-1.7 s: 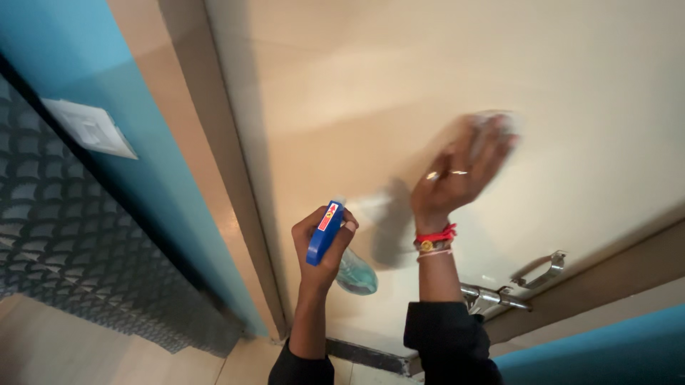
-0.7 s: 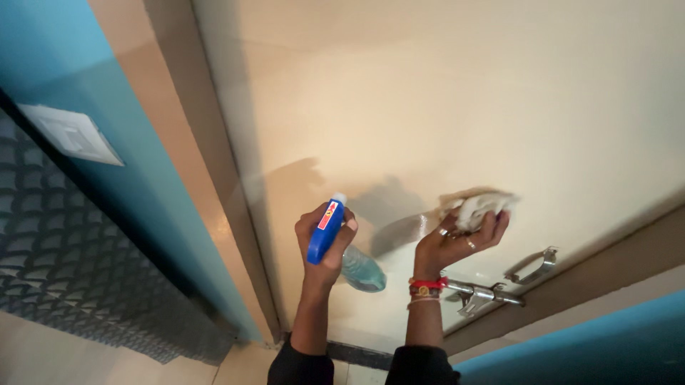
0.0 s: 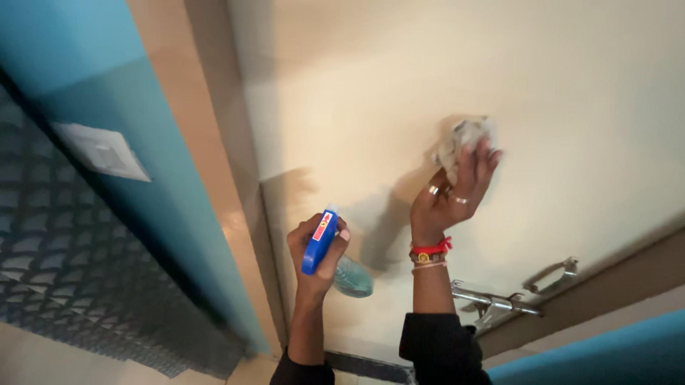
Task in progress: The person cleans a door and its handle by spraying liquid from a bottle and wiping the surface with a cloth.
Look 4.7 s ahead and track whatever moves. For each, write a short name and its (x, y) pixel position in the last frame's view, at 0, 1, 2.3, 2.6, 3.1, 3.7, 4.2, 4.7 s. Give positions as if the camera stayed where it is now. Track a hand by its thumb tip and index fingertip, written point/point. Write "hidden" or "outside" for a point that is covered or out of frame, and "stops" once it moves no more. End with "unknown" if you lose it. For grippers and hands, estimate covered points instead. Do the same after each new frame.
spray bottle with blue trigger head: (321, 243) (339, 246) (356, 249) (366, 262) (369, 264) (371, 268) (364, 269) (360, 270)
crumpled white cloth: (464, 147) (484, 216) (474, 228) (465, 235) (442, 231) (432, 161) (526, 225) (488, 225)
left hand: (346, 235)/(344, 233) (363, 240)/(364, 236) (380, 245)/(376, 246) (397, 258)/(382, 262) (393, 254)/(387, 247) (393, 255)/(389, 248) (388, 256)/(386, 249) (384, 257)/(382, 251)
right hand: (448, 170)/(458, 143) (459, 225)/(481, 208) (453, 229)/(466, 218) (444, 238)/(456, 224) (427, 244)/(425, 228) (420, 196)/(417, 169) (499, 230)/(520, 220) (473, 241)/(481, 226)

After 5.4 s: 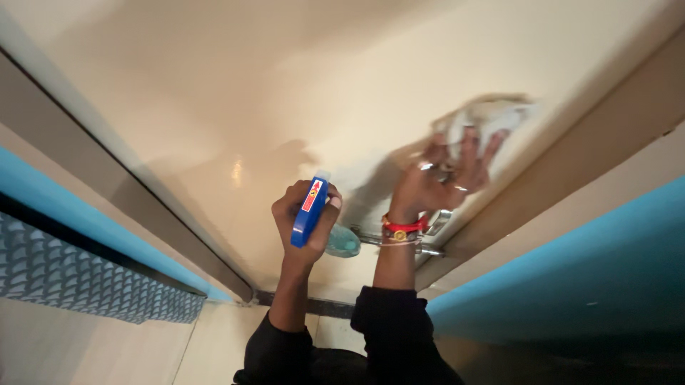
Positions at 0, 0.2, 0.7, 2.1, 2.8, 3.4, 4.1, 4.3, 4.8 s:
spray bottle with blue trigger head: (310, 214) (307, 211) (302, 212) (304, 216) (301, 219) (305, 218) (301, 220) stops
crumpled white cloth: (485, 125) (409, 159) (502, 132) (471, 129) (494, 142) (484, 132) (470, 127) (481, 123) (484, 122)
left hand: (335, 202)/(332, 194) (331, 196)/(331, 191) (324, 196)/(323, 193) (327, 203)/(327, 200) (322, 205)/(322, 200) (327, 205)/(327, 201) (322, 206)/(322, 203) stops
right hand: (448, 139)/(468, 134) (395, 165)/(393, 165) (475, 151)/(489, 140) (440, 122)/(466, 125) (508, 169)/(519, 140) (480, 132)/(506, 122) (469, 126)/(489, 120) (475, 120)/(482, 118) (481, 123)/(500, 118)

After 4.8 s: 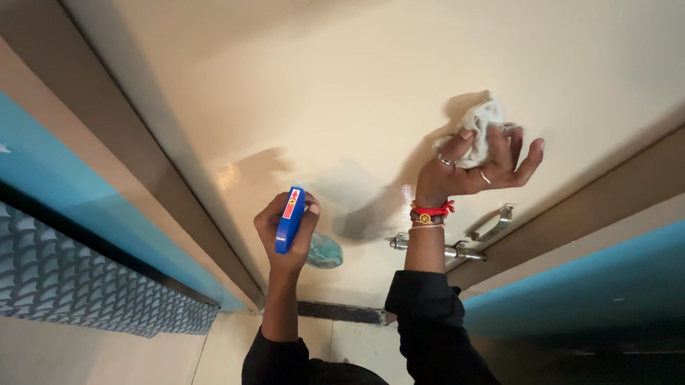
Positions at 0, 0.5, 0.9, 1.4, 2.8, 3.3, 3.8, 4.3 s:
spray bottle with blue trigger head: (291, 221) (284, 221) (283, 222) (282, 220) (317, 219) (301, 226) (298, 230) (299, 236)
crumpled white cloth: (477, 130) (487, 118) (444, 174) (397, 192) (370, 198) (444, 154) (452, 200) (363, 193)
left hand: (313, 207)/(313, 204) (306, 207)/(304, 203) (308, 214)/(302, 210) (302, 207)/(296, 209) (342, 205)/(333, 204) (330, 215)/(325, 212) (326, 224)/(322, 217) (324, 228)/(321, 221)
right hand: (475, 131)/(493, 126) (463, 127)/(474, 95) (433, 170)/(467, 150) (381, 192)/(414, 178) (358, 203)/(358, 202) (412, 168)/(419, 158) (429, 210)/(445, 199) (362, 207)/(351, 191)

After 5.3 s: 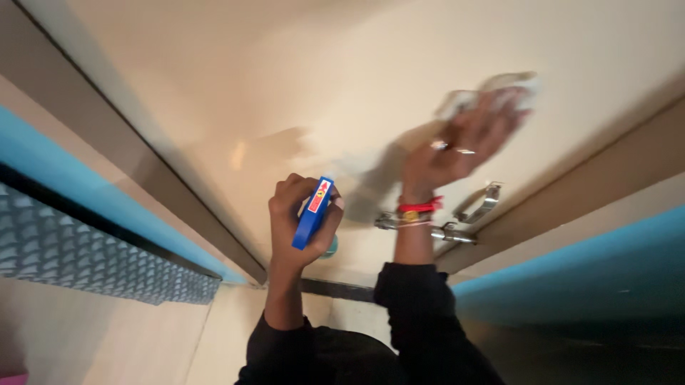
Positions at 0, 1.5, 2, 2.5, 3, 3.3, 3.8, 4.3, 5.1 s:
spray bottle with blue trigger head: (314, 214) (309, 209) (326, 215) (328, 219) (315, 221) (304, 218) (294, 217) (287, 214) (284, 218)
crumpled white cloth: (490, 105) (472, 129) (469, 154) (443, 90) (392, 117) (433, 98) (453, 109) (333, 147) (308, 121)
left hand: (335, 204)/(332, 195) (332, 204)/(331, 196) (346, 203)/(346, 197) (348, 206)/(350, 201) (336, 209)/(336, 200) (325, 206)/(324, 198) (316, 205)/(316, 197) (317, 200)/(313, 192) (310, 203)/(311, 197)
right hand: (457, 122)/(486, 93) (454, 137)/(468, 135) (430, 162)/(468, 156) (428, 123)/(443, 89) (389, 140)/(392, 119) (407, 117)/(427, 99) (430, 108)/(470, 109) (317, 159)/(311, 145) (302, 131)/(285, 114)

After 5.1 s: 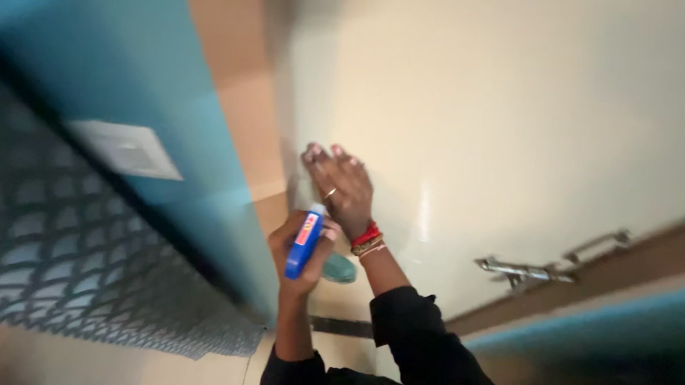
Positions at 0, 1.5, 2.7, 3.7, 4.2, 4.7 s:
spray bottle with blue trigger head: (306, 246) (334, 235) (328, 234) (310, 235) (303, 234) (285, 242)
crumpled white cloth: (327, 160) (510, 190) (504, 103) (435, 91) (440, 144) (363, 85)
left hand: (330, 232)/(331, 227) (359, 231)/(361, 224) (354, 226)/(355, 220) (334, 229)/(335, 219) (327, 228)/(330, 220) (310, 236)/(311, 229)
right hand: (322, 169)/(308, 155) (489, 202)/(502, 190) (487, 119)/(487, 100) (398, 123)/(420, 96) (428, 159)/(425, 146) (358, 121)/(350, 100)

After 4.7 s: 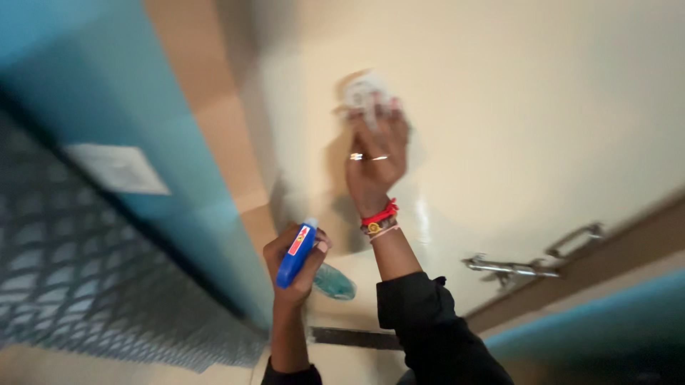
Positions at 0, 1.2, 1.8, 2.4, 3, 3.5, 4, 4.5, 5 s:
spray bottle with blue trigger head: (298, 256) (313, 254) (338, 254) (345, 248) (287, 247) (285, 234) (280, 234) (296, 237) (308, 226)
crumpled white cloth: (366, 97) (443, 205) (475, 192) (484, 168) (395, 179) (375, 139) (351, 106) (383, 180) (448, 176)
left hand: (322, 248)/(323, 241) (334, 238)/(331, 232) (358, 236)/(356, 232) (366, 229)/(368, 225) (309, 228)/(310, 224) (307, 219)/(308, 215) (309, 220)/(300, 218) (335, 222)/(309, 227) (344, 205)/(323, 214)
right hand: (363, 132)/(354, 113) (439, 216)/(431, 203) (466, 208)/(463, 189) (469, 177)/(469, 169) (387, 192)/(379, 184) (367, 158)/(361, 152) (351, 124)/(344, 106) (381, 195)/(381, 175) (440, 193)/(439, 174)

